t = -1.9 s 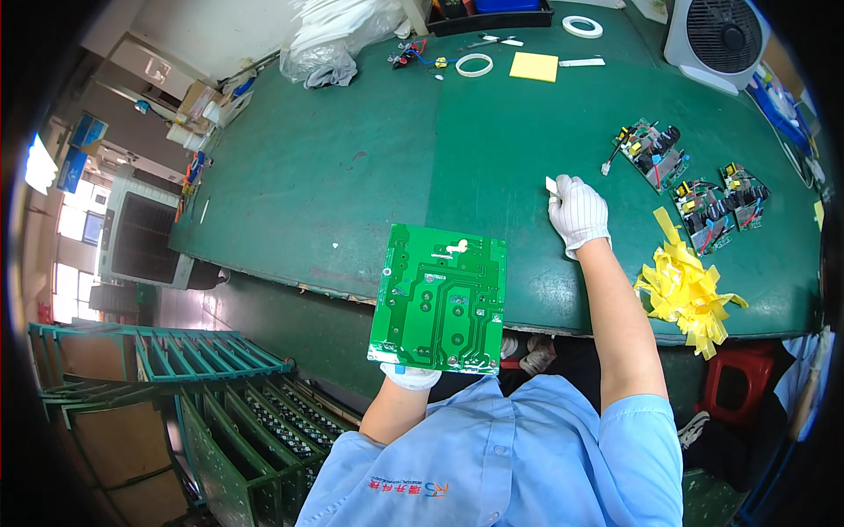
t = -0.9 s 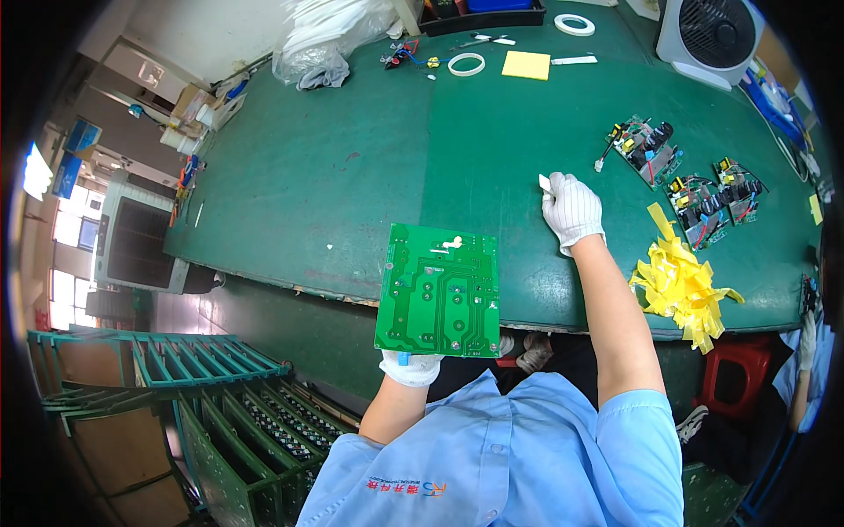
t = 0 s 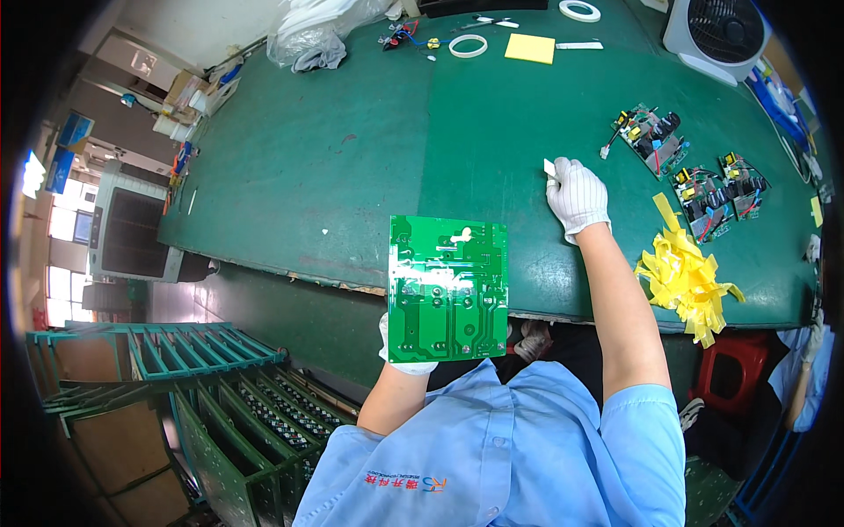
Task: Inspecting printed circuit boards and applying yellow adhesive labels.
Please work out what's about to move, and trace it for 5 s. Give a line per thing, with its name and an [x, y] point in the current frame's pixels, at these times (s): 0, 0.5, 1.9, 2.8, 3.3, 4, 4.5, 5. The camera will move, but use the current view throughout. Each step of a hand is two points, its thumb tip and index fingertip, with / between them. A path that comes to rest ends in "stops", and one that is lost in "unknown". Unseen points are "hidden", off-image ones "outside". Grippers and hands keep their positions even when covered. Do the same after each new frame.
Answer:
green circuit board with components: [447, 289] [456, 277] [461, 289] [462, 234] [471, 256] stops
small blade with white taped handle: [550, 167] [551, 169] [552, 168] [533, 167] stops
left hand: [397, 305]/[416, 273] [402, 300]/[420, 269] [408, 313]/[431, 281] [460, 268]/[457, 243] [471, 261]/[477, 239] [415, 204]/[404, 194] [416, 203]/[404, 191] [420, 204]/[408, 187]
right hand: [555, 174]/[560, 173] [556, 174]/[562, 174] [559, 178]/[562, 170] [544, 179]/[547, 175] stops

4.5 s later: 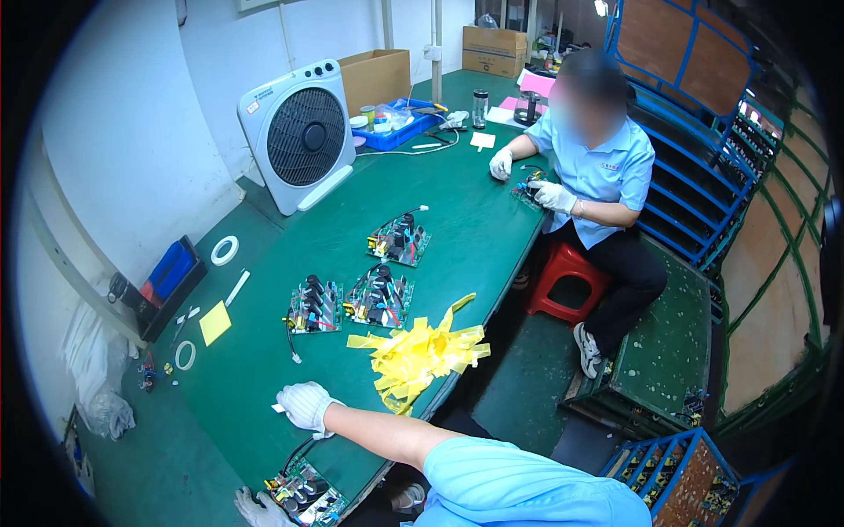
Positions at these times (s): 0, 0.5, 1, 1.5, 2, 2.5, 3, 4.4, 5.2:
small blade with white taped handle: [278, 407] [279, 408] [279, 408] [279, 409] [277, 408] [280, 408] [282, 407] [353, 454] hidden
right hand: [292, 410]/[291, 405] [292, 409]/[291, 404] [291, 409]/[290, 404] [291, 409]/[290, 405] [291, 410]/[290, 405] [292, 409]/[291, 405] [293, 407]/[294, 403] [360, 459]/[358, 452] [360, 453]/[368, 449]

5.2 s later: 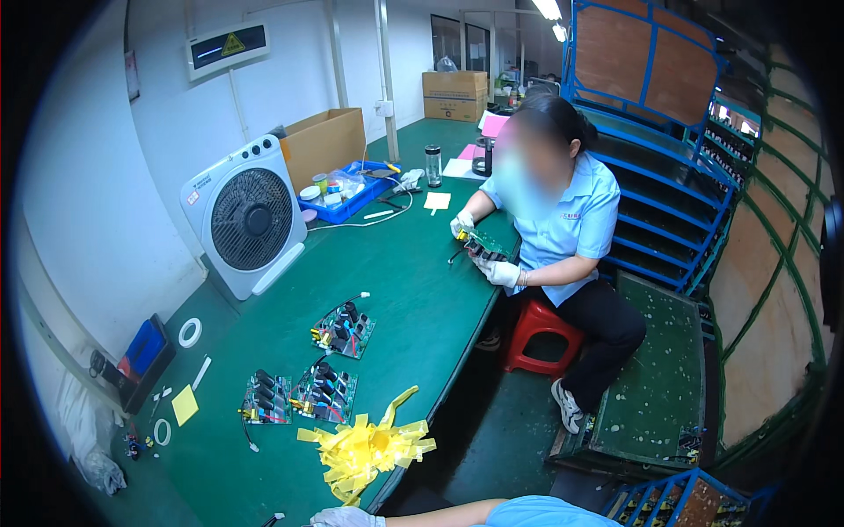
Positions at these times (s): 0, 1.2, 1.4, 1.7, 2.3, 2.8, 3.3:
green circuit board with components: outside outside outside outside outside outside [309, 478]
small blade with white taped handle: hidden [314, 526] [313, 525] [311, 524] outside hidden hidden
right hand: outside outside/[316, 525] outside/[315, 524] [313, 525]/[311, 519] outside outside [342, 479]/[330, 463]

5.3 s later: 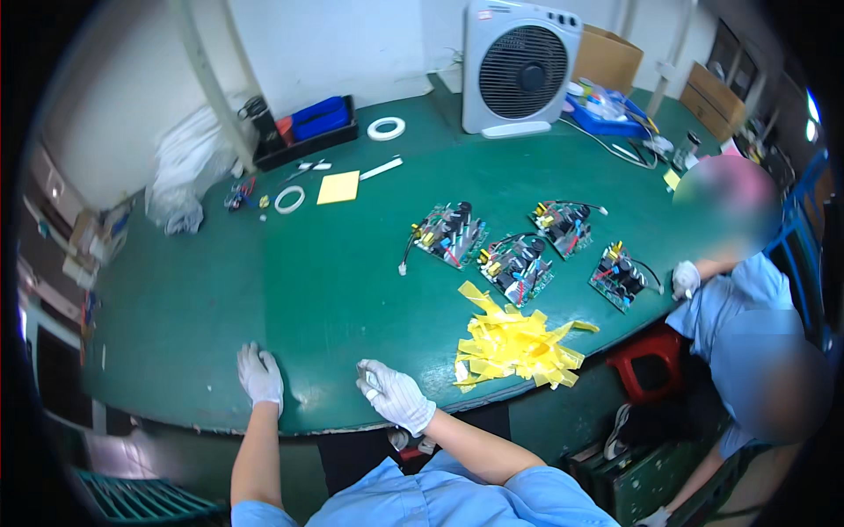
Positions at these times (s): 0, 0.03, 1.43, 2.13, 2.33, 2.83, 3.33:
green circuit board with components: [450, 233] [450, 233] [523, 178] [522, 171] [522, 171] [522, 171] hidden
small blade with white taped handle: [368, 378] [369, 379] hidden [514, 188] [506, 191] [412, 270] [315, 270]
left hand: [262, 353]/[252, 344] [263, 353]/[253, 344] [270, 361]/[257, 350] [269, 358]/[255, 347] [268, 354]/[255, 344] [271, 348]/[259, 340] [275, 340]/[266, 340]
right hand: [360, 382]/[363, 363] [360, 382]/[363, 362] [515, 168]/[529, 160] [505, 192]/[515, 190] [496, 197]/[505, 194] [410, 281]/[411, 267] [317, 276]/[311, 267]

